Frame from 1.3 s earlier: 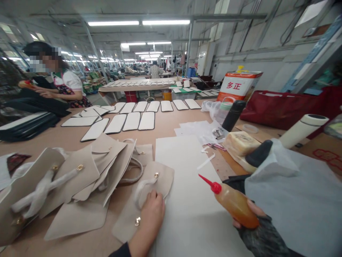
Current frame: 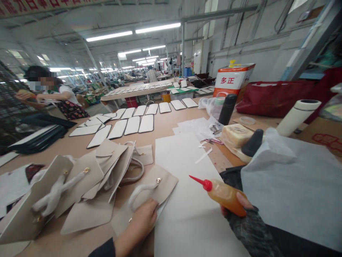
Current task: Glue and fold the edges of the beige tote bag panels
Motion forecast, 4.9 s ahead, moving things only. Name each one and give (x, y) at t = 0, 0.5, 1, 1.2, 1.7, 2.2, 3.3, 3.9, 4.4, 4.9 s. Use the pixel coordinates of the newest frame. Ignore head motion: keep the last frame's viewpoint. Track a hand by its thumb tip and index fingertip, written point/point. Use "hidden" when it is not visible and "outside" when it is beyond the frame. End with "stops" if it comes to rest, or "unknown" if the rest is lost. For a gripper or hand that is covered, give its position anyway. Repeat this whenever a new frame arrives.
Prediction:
glue squeeze bottle with red nozzle: (224, 196) (218, 189) (197, 175) (192, 173) (192, 171) (192, 171) (193, 195) (196, 208) (195, 204) (193, 175)
beige tote bag panel with handle: (145, 203) (154, 205) (154, 204) stops
left hand: (154, 211)/(159, 207) (170, 190)/(171, 189) (167, 186)/(172, 183) (166, 186)/(171, 182) (167, 186)/(171, 181) (168, 185)/(171, 182) (169, 187)/(171, 186) stops
right hand: (235, 193)/(235, 190) (226, 185)/(227, 173) (199, 173)/(205, 166) (194, 170)/(201, 164) (193, 168)/(198, 163) (195, 171)/(198, 164) (197, 191)/(201, 184) (200, 201)/(204, 193) (198, 199)/(201, 190) (196, 176)/(200, 168)

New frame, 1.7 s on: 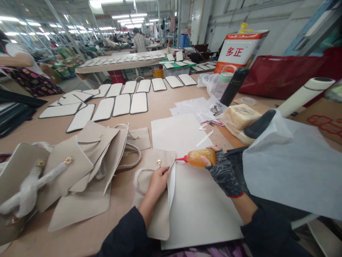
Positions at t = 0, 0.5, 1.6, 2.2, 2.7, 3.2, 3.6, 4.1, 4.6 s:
glue squeeze bottle with red nozzle: (200, 158) (201, 158) (204, 184) (207, 197) (205, 194) (202, 163) (202, 159) (203, 163) (206, 181)
right hand: (204, 155)/(208, 149) (206, 158)/(207, 149) (209, 180)/(210, 171) (213, 190)/(214, 181) (210, 188)/(211, 177) (207, 163)/(210, 154) (206, 162)/(209, 152) (207, 165)/(210, 154) (210, 180)/(213, 169)

